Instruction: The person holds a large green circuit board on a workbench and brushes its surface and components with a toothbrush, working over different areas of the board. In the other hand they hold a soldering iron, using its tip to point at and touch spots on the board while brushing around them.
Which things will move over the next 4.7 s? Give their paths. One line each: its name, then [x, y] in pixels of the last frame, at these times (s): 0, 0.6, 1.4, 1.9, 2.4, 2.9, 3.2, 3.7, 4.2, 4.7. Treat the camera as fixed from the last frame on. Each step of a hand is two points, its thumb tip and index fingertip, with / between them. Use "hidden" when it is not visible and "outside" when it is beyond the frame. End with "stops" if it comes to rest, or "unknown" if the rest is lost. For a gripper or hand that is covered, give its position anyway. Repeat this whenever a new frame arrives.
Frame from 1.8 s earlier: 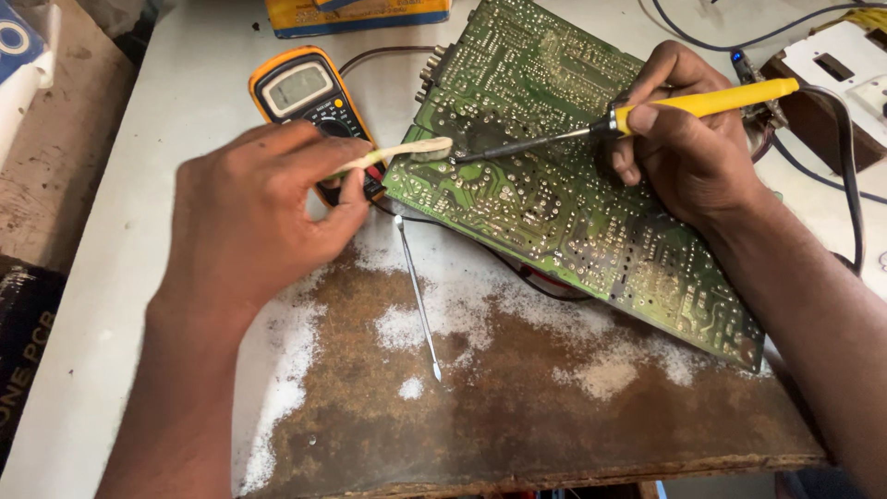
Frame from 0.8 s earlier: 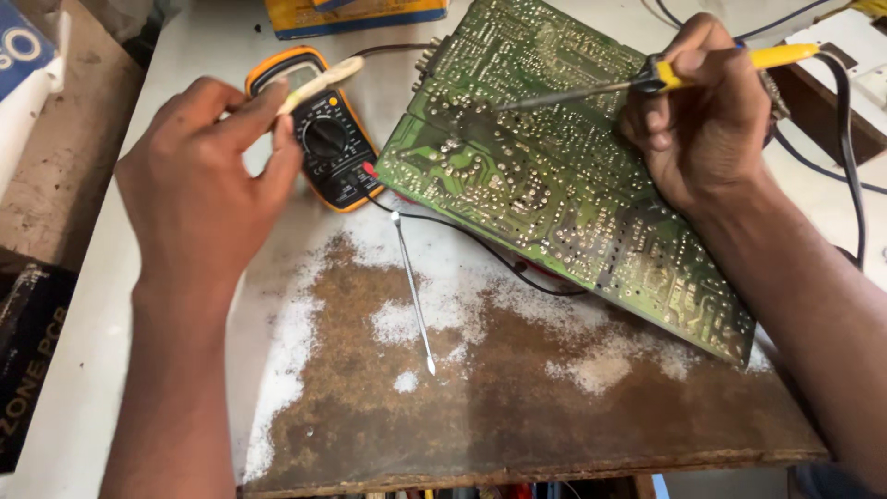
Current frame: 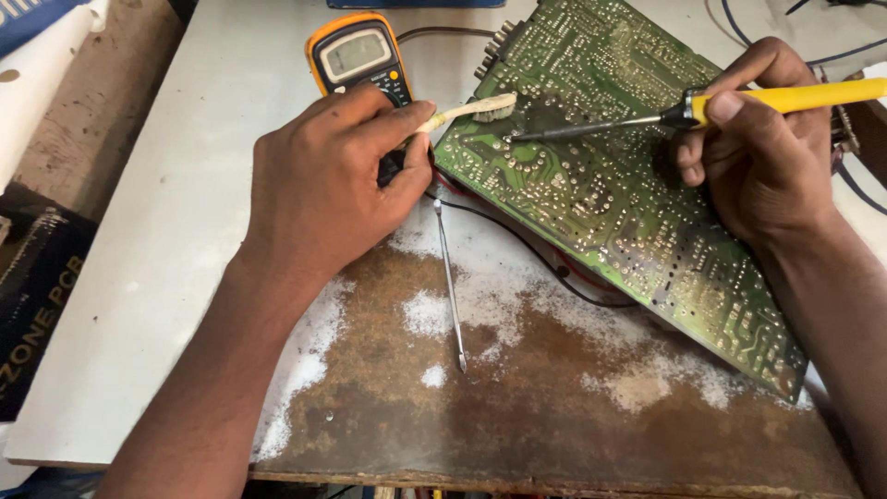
green and white toothbrush: [435, 121] [426, 113] [421, 112] [463, 137] [465, 148] [438, 147] [434, 164] [427, 176] [296, 55] [433, 105]
yellow soldering iron: [700, 108] [708, 89] [694, 108] [742, 65] [741, 65] [741, 67] [739, 66] [736, 70] [737, 72] [711, 93]
left hand: [420, 143]/[425, 108] [412, 135]/[413, 104] [407, 133]/[406, 105] [451, 162]/[465, 140] [428, 176]/[486, 119] [419, 174]/[462, 130] [421, 178]/[457, 141] [426, 172]/[456, 136] [383, 84]/[362, 87] [411, 108]/[402, 121]
right hand: [726, 99]/[733, 118] [739, 80]/[738, 104] [719, 98]/[720, 114] [772, 62]/[772, 84] [775, 57]/[770, 78] [781, 50]/[771, 74] [773, 59]/[763, 78] [762, 57]/[754, 82] [770, 64]/[766, 90] [735, 88]/[735, 112]

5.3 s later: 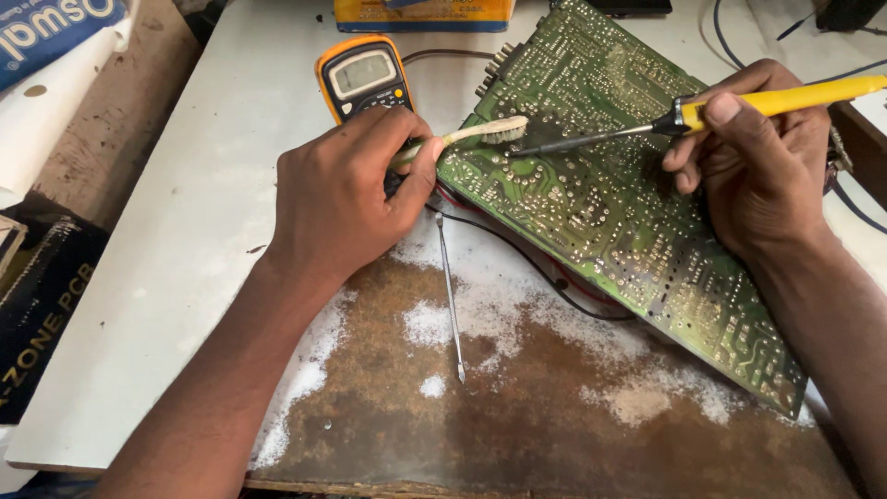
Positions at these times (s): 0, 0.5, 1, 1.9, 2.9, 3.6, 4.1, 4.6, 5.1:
green and white toothbrush: [449, 139] [449, 142] [442, 145] [439, 141] [419, 145] [425, 152] [425, 144] [445, 154] [416, 109]
yellow soldering iron: [693, 115] [693, 115] [691, 115] [694, 140] [691, 140] [689, 139] [688, 138] [722, 120] [745, 108]
left hand: [438, 143]/[418, 145] [435, 146]/[418, 150] [432, 135]/[414, 143] [430, 141]/[410, 147] [408, 159]/[394, 142] [394, 163]/[391, 146] [389, 155]/[403, 133] [406, 163]/[429, 148] [380, 121]/[397, 98]
right hand: [720, 101]/[722, 125] [717, 105]/[715, 126] [713, 105]/[712, 129] [702, 137]/[722, 136] [698, 142]/[718, 141] [698, 138]/[717, 140] [693, 139]/[714, 142] [750, 102]/[753, 126] [780, 86]/[773, 127]

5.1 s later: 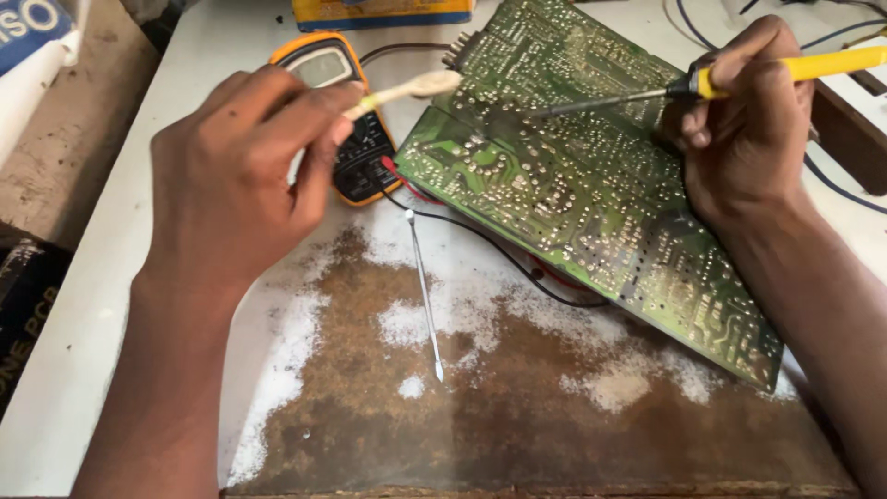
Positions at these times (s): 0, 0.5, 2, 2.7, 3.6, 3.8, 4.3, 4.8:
green and white toothbrush: [369, 103] [392, 124] [385, 125] [391, 127] [391, 128] [390, 130] [388, 130] [377, 139]
yellow soldering iron: [707, 82] [658, 103] [637, 195] [619, 221] [610, 217] [609, 218] [611, 210] [608, 210]
left hand: [333, 117]/[347, 92] [367, 143]/[369, 120] [362, 143]/[361, 121] [368, 148]/[363, 124] [367, 150]/[367, 128] [367, 148]/[366, 126] [365, 148]/[364, 126] [352, 158]/[344, 133]
right hand: [740, 57]/[736, 100] [674, 97]/[688, 107] [643, 185]/[679, 169] [641, 213]/[656, 212] [623, 212]/[640, 212] [620, 210]/[638, 213] [625, 205]/[641, 215] [623, 202]/[638, 208]

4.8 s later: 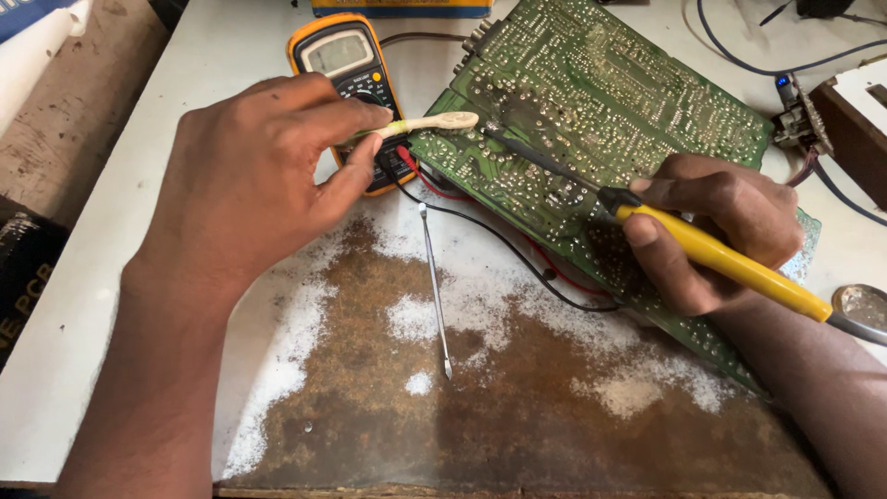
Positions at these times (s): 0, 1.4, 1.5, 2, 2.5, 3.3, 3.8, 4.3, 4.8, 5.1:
green and white toothbrush: [398, 128] [477, 133] [435, 101] [411, 117] [410, 116] [424, 113] [432, 118] [433, 121] [430, 121] [416, 113]
yellow soldering iron: [631, 212] [758, 101] [751, 104] [659, 165] [666, 160] [670, 147] [689, 113] [757, 102] [732, 71] [738, 88]
left hand: [371, 146]/[365, 120] [451, 144]/[456, 127] [415, 125]/[423, 103] [386, 140]/[393, 109] [390, 137]/[389, 110] [417, 149]/[412, 138] [420, 149]/[411, 134] [420, 152]/[411, 137] [419, 152]/[410, 137] [408, 145]/[398, 136]
right hand: [648, 205]/[662, 212] [796, 86]/[788, 118] [793, 91]/[786, 113] [691, 160]/[695, 161] [690, 147]/[697, 151] [693, 139]/[699, 144] [714, 89]/[718, 134] [783, 49]/[770, 127] [787, 60]/[759, 123] [795, 53]/[761, 128]

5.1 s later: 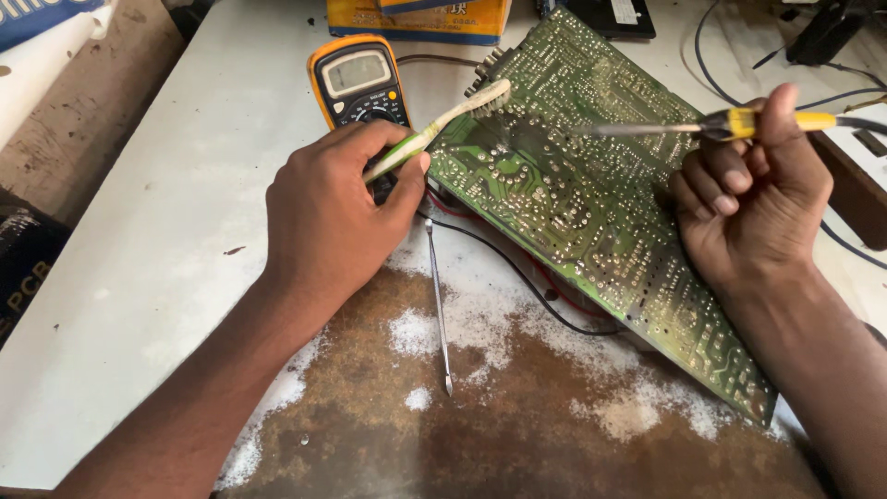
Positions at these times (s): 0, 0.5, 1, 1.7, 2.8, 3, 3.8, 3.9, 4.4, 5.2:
yellow soldering iron: [739, 125] [757, 147] [731, 106] [766, 166] [690, 145] [667, 149] stops
left hand: [422, 162]/[411, 153] [422, 163]/[409, 156] [423, 163]/[410, 156] [423, 167]/[410, 155] [418, 167]/[417, 174] stops
right hand: [793, 96]/[760, 164] [810, 99]/[749, 157] [738, 121]/[731, 128] [785, 125]/[755, 170] [711, 117]/[720, 156] [689, 124]/[703, 167] [691, 116]/[693, 150] [691, 114]/[694, 154] [688, 114]/[687, 150] [692, 113]/[684, 153]

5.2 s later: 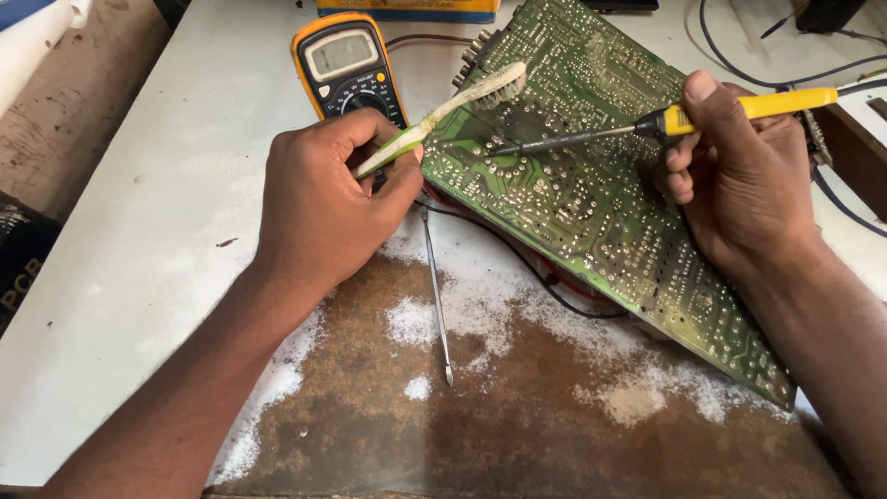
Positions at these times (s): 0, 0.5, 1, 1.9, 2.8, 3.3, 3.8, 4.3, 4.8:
yellow soldering iron: [675, 121] [675, 120] [676, 123] [675, 130] [686, 134] [683, 144] [682, 151] stops
right hand: [698, 83]/[690, 127] [700, 83]/[695, 122] [696, 87]/[693, 131] [687, 107]/[696, 141] [700, 155]/[727, 126] [702, 177]/[713, 152] [731, 153]/[707, 154] [698, 152]/[706, 135] [698, 148]/[711, 154]

